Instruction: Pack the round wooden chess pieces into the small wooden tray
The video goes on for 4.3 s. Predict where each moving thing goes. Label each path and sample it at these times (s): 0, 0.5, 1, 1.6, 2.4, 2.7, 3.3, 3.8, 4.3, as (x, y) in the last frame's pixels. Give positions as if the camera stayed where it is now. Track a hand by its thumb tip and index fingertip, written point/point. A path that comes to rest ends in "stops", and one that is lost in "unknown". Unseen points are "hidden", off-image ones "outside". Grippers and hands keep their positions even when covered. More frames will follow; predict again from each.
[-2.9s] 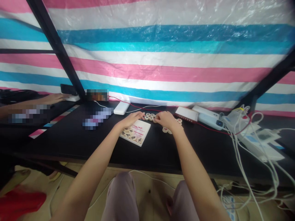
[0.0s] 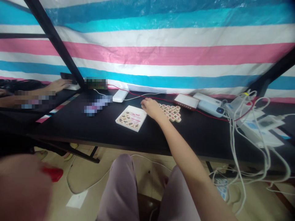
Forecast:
small square tray with pink-printed liner: (131, 118) (131, 118) (131, 118) (129, 118) (126, 123) stops
round wooden chess piece: (128, 113) (128, 113) (128, 113) (128, 113) hidden hidden (131, 119) (142, 104) (148, 107)
right hand: (144, 105)/(141, 105) (143, 107)/(140, 106) (145, 104)/(143, 101) (148, 109)/(145, 110) (132, 113)/(125, 111) (131, 118)/(129, 118) (131, 122)/(130, 120) (139, 109)/(138, 103) (148, 110)/(149, 109)

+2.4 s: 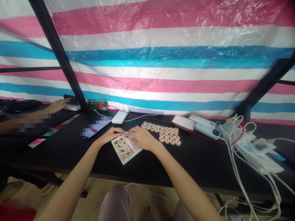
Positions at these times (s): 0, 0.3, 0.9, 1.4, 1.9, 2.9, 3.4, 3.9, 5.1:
round wooden chess piece: hidden hidden (131, 142) (143, 126) (148, 129) hidden hidden hidden hidden
round wooden chess piece: (123, 146) (123, 146) (123, 146) (123, 146) (123, 146) (123, 146) (130, 144) (152, 128) hidden
right hand: (133, 137)/(126, 135) (132, 142)/(130, 142) (132, 146)/(131, 144) (140, 132)/(139, 126) (149, 133)/(150, 132) (137, 136)/(136, 133) (129, 150)/(129, 149) (149, 132)/(149, 131) (136, 137)/(132, 136)

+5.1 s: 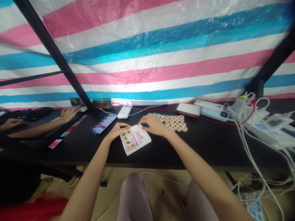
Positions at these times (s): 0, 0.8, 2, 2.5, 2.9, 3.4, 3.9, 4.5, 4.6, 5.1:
round wooden chess piece: (129, 132) (134, 135) (162, 119) (157, 120) (153, 121) hidden hidden hidden hidden hidden
round wooden chess piece: (133, 146) (133, 146) (133, 146) (133, 146) (133, 146) (133, 146) (135, 142) (147, 122) (151, 120) (149, 122)
right hand: (142, 128)/(138, 127) (136, 137)/(135, 136) (162, 123)/(160, 122) (157, 123)/(155, 124) (153, 123)/(150, 123) (131, 148)/(126, 147) (134, 147)/(136, 142) (141, 128)/(142, 128) (145, 124)/(147, 124) (147, 123)/(149, 125)

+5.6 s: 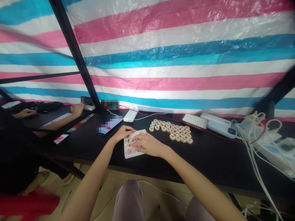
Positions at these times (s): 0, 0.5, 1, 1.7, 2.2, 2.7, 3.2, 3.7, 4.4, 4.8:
round wooden chess piece: (135, 145) (139, 144) (160, 126) (157, 130) hidden hidden hidden hidden hidden hidden
round wooden chess piece: (128, 141) (128, 141) (128, 141) (128, 141) (131, 143) (134, 145) (138, 146) (163, 127) (161, 128) hidden
right hand: (138, 147)/(131, 146) (139, 151)/(141, 148) (160, 129)/(160, 129) (156, 130)/(157, 131) (134, 149)/(128, 144) (135, 147)/(128, 147) (135, 150)/(136, 148) (161, 131)/(160, 130) (161, 131)/(158, 131) (132, 141)/(126, 139)

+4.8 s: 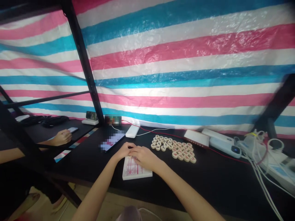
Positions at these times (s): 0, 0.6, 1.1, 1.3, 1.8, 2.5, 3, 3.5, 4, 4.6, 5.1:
small square tray with pink-printed liner: (137, 166) (137, 164) (136, 162) (137, 162) (139, 161) (139, 153) (139, 154) (139, 155) (137, 153) (138, 155) (139, 156)
round wooden chess piece: hidden hidden hidden hidden (146, 150) (171, 148) (169, 147) (170, 149) hidden hidden hidden
left hand: (137, 150)/(138, 151) (138, 146)/(137, 151) (137, 145)/(135, 150) (138, 146)/(135, 151) (138, 148)/(138, 149) (134, 143)/(134, 144) (134, 145)/(134, 146) (134, 145)/(134, 146) (133, 142)/(132, 144) (130, 143)/(130, 136) (133, 145)/(131, 139)
right hand: (135, 160)/(129, 157) (134, 159)/(128, 158) (135, 155)/(133, 156) (139, 154)/(135, 153) (146, 150)/(144, 148) (170, 148)/(167, 147) (171, 149)/(167, 149) (170, 150)/(169, 150) (141, 156)/(144, 154) (151, 150)/(149, 151) (141, 155)/(142, 148)

